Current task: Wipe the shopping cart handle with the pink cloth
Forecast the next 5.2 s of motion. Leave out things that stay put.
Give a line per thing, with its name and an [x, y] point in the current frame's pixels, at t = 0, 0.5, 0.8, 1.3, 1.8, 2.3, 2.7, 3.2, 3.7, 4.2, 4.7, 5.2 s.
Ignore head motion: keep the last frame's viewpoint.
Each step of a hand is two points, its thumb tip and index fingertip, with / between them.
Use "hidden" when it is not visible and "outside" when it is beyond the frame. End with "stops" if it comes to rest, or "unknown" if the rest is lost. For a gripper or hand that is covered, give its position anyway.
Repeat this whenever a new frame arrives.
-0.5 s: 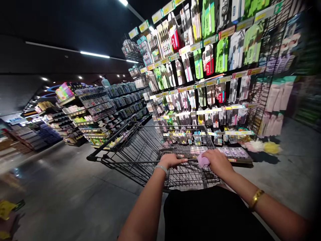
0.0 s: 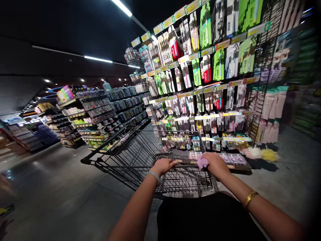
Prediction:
pink cloth: [202, 162] [197, 167] [196, 160] [198, 157] [197, 160] [193, 161] [201, 170] [196, 171] [200, 178] stops
left hand: [179, 161]/[173, 165] [190, 159]/[185, 166] [189, 161]/[183, 168] [187, 164]/[183, 172] [185, 166]/[183, 171] stops
right hand: [211, 163]/[201, 159] [197, 175]/[196, 165] [196, 163]/[195, 160] [199, 161]/[195, 158] [198, 163]/[194, 160] [198, 164]/[193, 162] [204, 172]/[194, 166] [201, 171]/[194, 165] [204, 179]/[197, 173] stops

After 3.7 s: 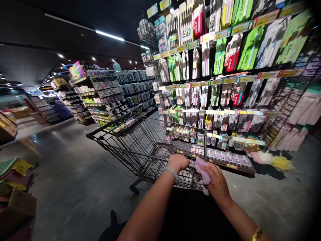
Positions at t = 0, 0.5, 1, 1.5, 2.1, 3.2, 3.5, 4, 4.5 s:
pink cloth: [203, 174] [203, 174] [202, 174] [203, 174] [202, 172] [216, 162] [221, 159] [209, 163] [194, 166]
left hand: [188, 160]/[185, 163] [188, 160]/[184, 163] [188, 160]/[184, 163] [188, 161]/[185, 164] [189, 155]/[186, 161] [182, 155]/[172, 159] [188, 155]/[176, 159] [170, 155]/[164, 159] [170, 160]/[159, 167]
right hand: [207, 176]/[200, 168] [209, 178]/[200, 169] [207, 178]/[199, 170] [207, 178]/[199, 170] [211, 176]/[199, 169] [220, 166]/[213, 159] [223, 165]/[216, 156] [214, 169]/[205, 159] [198, 169]/[190, 159]

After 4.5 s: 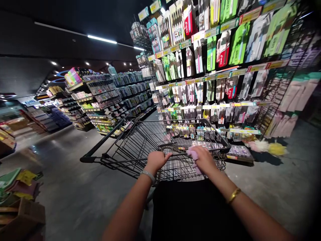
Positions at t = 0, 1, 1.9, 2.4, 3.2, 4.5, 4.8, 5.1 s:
pink cloth: [194, 157] [209, 158] [212, 155] [215, 156] [228, 158] [201, 162] [219, 160] [198, 164]
black wire shopping cart: [160, 150] [160, 150] [162, 149] [167, 150] [175, 148] [182, 150] stops
left hand: [172, 153]/[162, 161] [173, 153]/[162, 165] [177, 152]/[165, 164] [180, 153]/[168, 165] [189, 154]/[176, 164] [179, 152]/[169, 161] stops
right hand: [198, 159]/[191, 151] [216, 160]/[204, 150] [220, 159]/[208, 149] [222, 159]/[211, 149] [232, 161]/[222, 151] [210, 167]/[198, 156] [215, 153]/[212, 149] [198, 164]/[192, 159]

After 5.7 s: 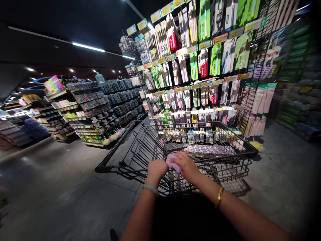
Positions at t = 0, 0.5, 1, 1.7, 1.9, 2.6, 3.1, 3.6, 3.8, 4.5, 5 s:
pink cloth: [174, 163] [175, 166] [175, 168] [189, 165] [182, 164] [173, 164] [172, 162] [184, 162] [180, 164] [182, 157] [180, 158]
black wire shopping cart: [178, 158] [181, 158] [181, 158] [180, 158] [181, 158] [182, 158] [184, 158] [183, 159] [182, 160] [170, 156] [168, 154]
left hand: [167, 162]/[164, 167] [167, 162]/[165, 167] [168, 161]/[165, 167] [167, 161]/[164, 167] [167, 161]/[165, 167] [166, 163]/[164, 168] [167, 162]/[164, 168] [165, 162]/[162, 168] [162, 161]/[160, 168] [175, 157]/[173, 163] [173, 158]/[171, 163]
right hand: [179, 165]/[171, 161] [171, 175]/[171, 164] [179, 174]/[172, 163] [187, 160]/[186, 160] [183, 158]/[184, 162] [175, 164]/[173, 164] [173, 160]/[175, 162] [182, 159]/[183, 161] [178, 164]/[177, 162] [182, 156]/[183, 157] [180, 156]/[181, 157]

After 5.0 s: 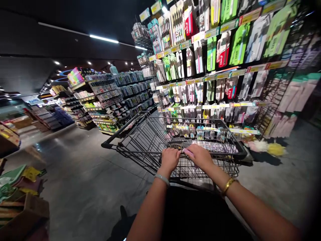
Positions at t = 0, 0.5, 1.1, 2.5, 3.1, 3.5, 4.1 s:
pink cloth: [188, 152] [191, 154] [198, 158] [209, 167] [203, 175] [194, 173] [218, 175]
black wire shopping cart: [176, 147] [173, 146] [169, 148] stops
left hand: [181, 152]/[178, 156] [186, 152]/[185, 155] [186, 159]/[180, 162] [192, 160]/[189, 163] [191, 160]/[189, 164] [191, 161]/[188, 164] [188, 161]/[185, 164]
right hand: [187, 150]/[188, 151] [191, 154]/[191, 153] [197, 158]/[199, 158] [210, 176]/[203, 174] [197, 184]/[194, 185] [192, 184]/[191, 185] [216, 163]/[210, 160]

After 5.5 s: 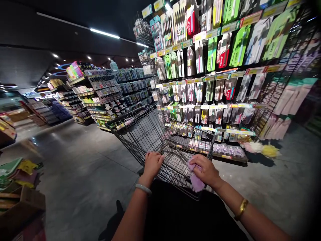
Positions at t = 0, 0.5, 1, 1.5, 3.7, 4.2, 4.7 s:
pink cloth: [196, 178] [200, 165] [197, 160] [188, 169] [205, 154] [206, 152] [208, 154]
black wire shopping cart: [164, 149] [163, 150] [163, 147] [162, 147] [158, 145] [160, 142] [161, 145]
left hand: [164, 155]/[164, 161] [188, 177]/[180, 177] [187, 193]/[176, 183] [188, 192]/[178, 182] unknown
right hand: [195, 164]/[191, 163] [198, 158]/[194, 157] [197, 164]/[192, 163] [190, 167]/[189, 170] [188, 156]/[192, 163] [190, 153]/[193, 161] [190, 154]/[194, 163]

